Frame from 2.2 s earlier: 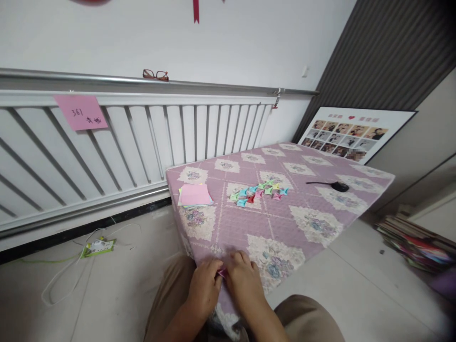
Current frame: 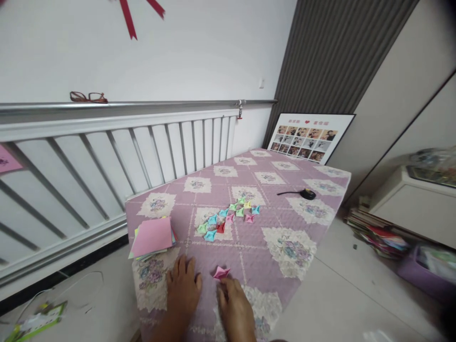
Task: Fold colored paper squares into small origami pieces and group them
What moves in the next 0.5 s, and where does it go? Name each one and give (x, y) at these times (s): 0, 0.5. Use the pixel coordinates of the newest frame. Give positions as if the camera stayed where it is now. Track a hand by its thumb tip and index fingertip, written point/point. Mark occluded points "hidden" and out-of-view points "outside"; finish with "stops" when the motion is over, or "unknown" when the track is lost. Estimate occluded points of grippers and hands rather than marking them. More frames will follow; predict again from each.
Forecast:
small pink origami piece: (222, 273) (235, 244)
right hand: (223, 286)/(219, 284) (237, 249)/(233, 251)

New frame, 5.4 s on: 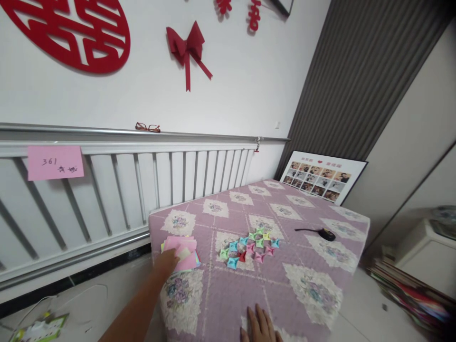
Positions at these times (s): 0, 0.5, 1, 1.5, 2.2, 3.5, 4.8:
pink paper square: (182, 248) (182, 249) (185, 252) (218, 313) (224, 335) (219, 335) (218, 336)
left hand: (179, 259)/(176, 255) (179, 255)/(175, 260) (182, 264)/(183, 266) (220, 340)/(224, 340) outside/(207, 332) (199, 338)/(193, 341) (199, 340)/(194, 340)

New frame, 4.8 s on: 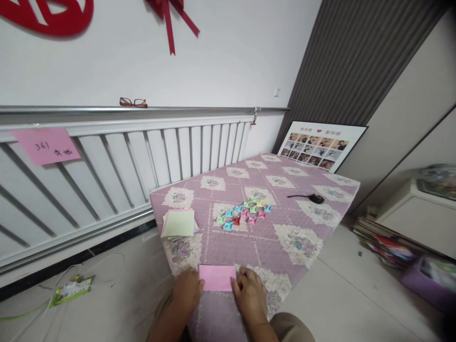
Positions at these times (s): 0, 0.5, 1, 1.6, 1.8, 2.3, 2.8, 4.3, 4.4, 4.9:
left hand: (202, 280)/(198, 281) (201, 280)/(198, 280) (212, 286)/(220, 279) (210, 295)/(219, 289) (200, 298)/(208, 289) (197, 296)/(206, 288) (201, 290)/(206, 281) (199, 276)/(196, 282) stops
right hand: (236, 278)/(236, 284) (236, 278)/(236, 282) (237, 278)/(238, 280) (224, 299)/(218, 288) (224, 300)/(218, 289) (239, 290)/(234, 284) (218, 292)/(212, 285) (218, 286)/(218, 285) stops

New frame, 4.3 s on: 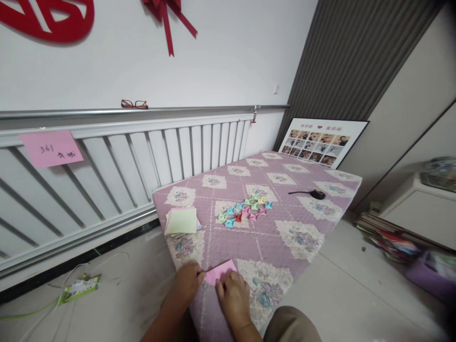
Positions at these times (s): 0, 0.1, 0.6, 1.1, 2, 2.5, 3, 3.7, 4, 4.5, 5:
pink paper square: (219, 272) (219, 272) (219, 272) (221, 272) (224, 270) (216, 276) (212, 291) (223, 289) stops
left hand: (203, 272)/(200, 277) (203, 271)/(200, 277) (203, 271)/(200, 276) (210, 279)/(213, 277) (213, 279)/(214, 279) (204, 274)/(204, 278) (198, 259)/(200, 254) (217, 298)/(222, 294) (216, 310)/(221, 308) (208, 306)/(212, 311) (210, 297)/(209, 303)
right hand: (222, 280)/(221, 279) (222, 280)/(221, 279) (222, 281)/(222, 279) (226, 281)/(223, 280) (221, 283)/(220, 284) (219, 285)/(215, 288) (221, 279)/(223, 293) (231, 285)/(232, 299) (236, 291)/(234, 295) (235, 304)/(233, 305) (230, 294)/(232, 298)

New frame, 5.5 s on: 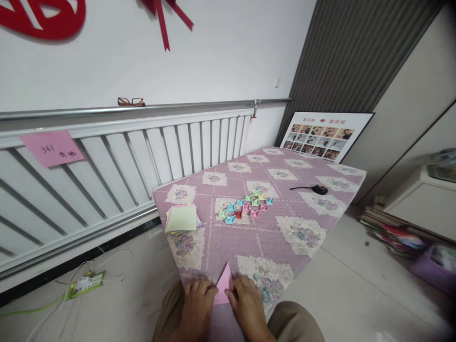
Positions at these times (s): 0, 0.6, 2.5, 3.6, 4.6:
pink paper square: (224, 286) (224, 288) (223, 294) (228, 300) (230, 301)
left hand: (211, 295)/(217, 292) (203, 314)/(213, 303) (218, 293)/(221, 295) (224, 309)/(229, 289) (220, 282)/(227, 280)
right hand: (230, 290)/(232, 291) (232, 290)/(232, 277) (256, 297)/(252, 293) (238, 298)/(236, 304) (235, 289)/(233, 279)

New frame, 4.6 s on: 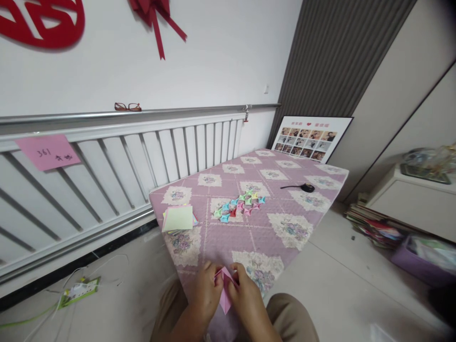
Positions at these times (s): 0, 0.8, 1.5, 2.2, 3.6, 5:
pink paper square: (225, 290) (220, 295) (217, 287) (217, 291) (218, 290) (213, 295)
left hand: (216, 274)/(222, 272) (211, 286)/(217, 278) (215, 335)/(224, 304) (215, 341)/(221, 304) (209, 287)/(213, 283) (204, 288)/(210, 284)
right hand: (229, 278)/(227, 270) (232, 293)/(223, 286) (225, 306)/(217, 284) (221, 309)/(218, 278) (227, 286)/(226, 289) (223, 309)/(215, 295)

